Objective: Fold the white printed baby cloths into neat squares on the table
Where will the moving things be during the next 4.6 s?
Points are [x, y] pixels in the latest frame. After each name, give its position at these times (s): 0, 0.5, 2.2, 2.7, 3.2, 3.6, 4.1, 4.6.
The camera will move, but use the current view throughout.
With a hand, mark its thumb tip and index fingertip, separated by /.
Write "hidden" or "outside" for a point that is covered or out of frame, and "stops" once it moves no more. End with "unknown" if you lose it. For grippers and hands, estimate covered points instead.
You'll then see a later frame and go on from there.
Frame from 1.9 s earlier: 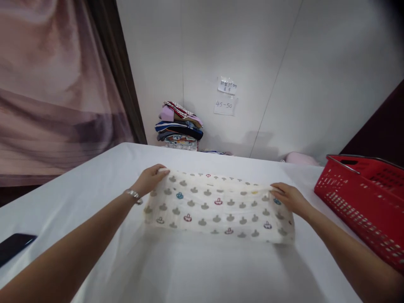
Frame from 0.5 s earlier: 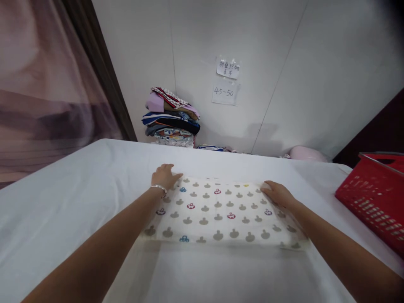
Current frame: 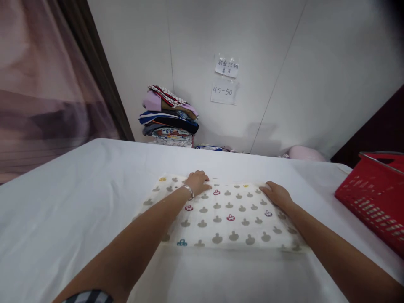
white printed baby cloth: [217, 212] [217, 212] [221, 212] [217, 213] [229, 257] [231, 290] [231, 278] [228, 270]
left hand: [211, 187]/[209, 182] [211, 184]/[209, 182] [151, 202]/[146, 202] [150, 213]/[142, 216] unknown
right hand: [262, 187]/[264, 187] [263, 187]/[264, 185] [290, 220]/[292, 212] [285, 231]/[289, 227] [338, 283]/[328, 271] [317, 282]/[310, 251] [277, 265]/[271, 242] [249, 221]/[244, 219]

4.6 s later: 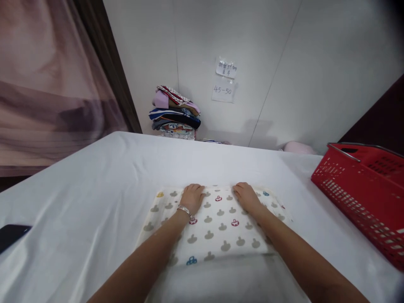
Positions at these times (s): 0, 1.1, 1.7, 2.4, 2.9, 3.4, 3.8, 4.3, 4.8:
left hand: [204, 192]/[205, 188] [200, 189]/[201, 189] [206, 193]/[209, 187] [216, 204]/[214, 191] unknown
right hand: [236, 191]/[232, 191] [236, 188]/[233, 187] [234, 186]/[233, 186] [255, 192]/[257, 184] [254, 205]/[255, 192] [276, 234]/[272, 216] [269, 237]/[265, 217] [238, 250]/[234, 227] [232, 220]/[229, 205]

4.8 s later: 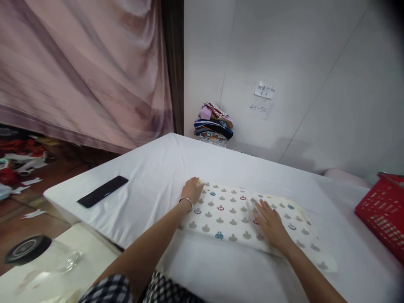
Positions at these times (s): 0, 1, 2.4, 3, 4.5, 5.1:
white printed baby cloth: [244, 215] [243, 217] [242, 216] [241, 215] [239, 215] [235, 215]
right hand: [255, 215]/[254, 204] [241, 206]/[242, 196] [250, 193]/[249, 189] [248, 189]/[245, 189] [273, 193]/[272, 196] [273, 191]/[274, 191]

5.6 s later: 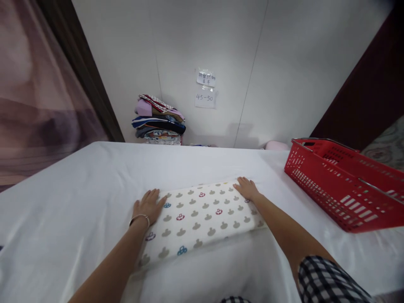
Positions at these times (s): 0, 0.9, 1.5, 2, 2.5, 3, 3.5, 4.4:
white printed baby cloth: [202, 215] [203, 215] [203, 215] [203, 214] [204, 219] [206, 219] [208, 218] [213, 218]
left hand: [165, 197]/[158, 190] [153, 202]/[155, 193] [142, 271]/[146, 243] [133, 264]/[153, 234] [122, 288]/[149, 253] [168, 227]/[160, 213] [166, 228]/[157, 213] [148, 203]/[146, 208]
right hand: [235, 185]/[238, 179] [255, 210]/[251, 200] [269, 231]/[263, 215] [271, 221]/[261, 207] [278, 227]/[265, 215] [217, 214]/[216, 200] [199, 208]/[202, 193] [198, 210]/[201, 196]

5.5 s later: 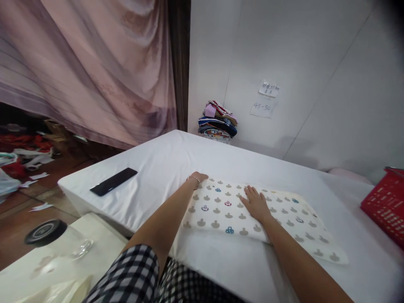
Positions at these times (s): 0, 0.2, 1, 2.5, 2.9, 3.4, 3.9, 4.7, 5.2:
right hand: [242, 198]/[245, 189] [243, 198]/[244, 189] [242, 198]/[243, 189] [240, 205]/[240, 196] [252, 210]/[249, 199] [299, 217]/[297, 212] [301, 199]/[298, 197] [298, 197]/[297, 197] [294, 195]/[295, 191]

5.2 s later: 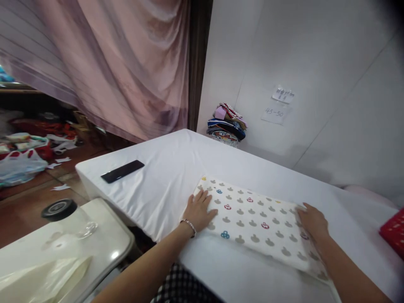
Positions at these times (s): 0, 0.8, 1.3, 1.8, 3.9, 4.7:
white printed baby cloth: [254, 221] [249, 218] [249, 217] [247, 216] [297, 230] [293, 230]
left hand: [216, 211]/[212, 196] [223, 189]/[219, 179] [220, 189]/[216, 179] [206, 184]/[198, 179] [295, 234]/[285, 219] [271, 212]/[259, 198]

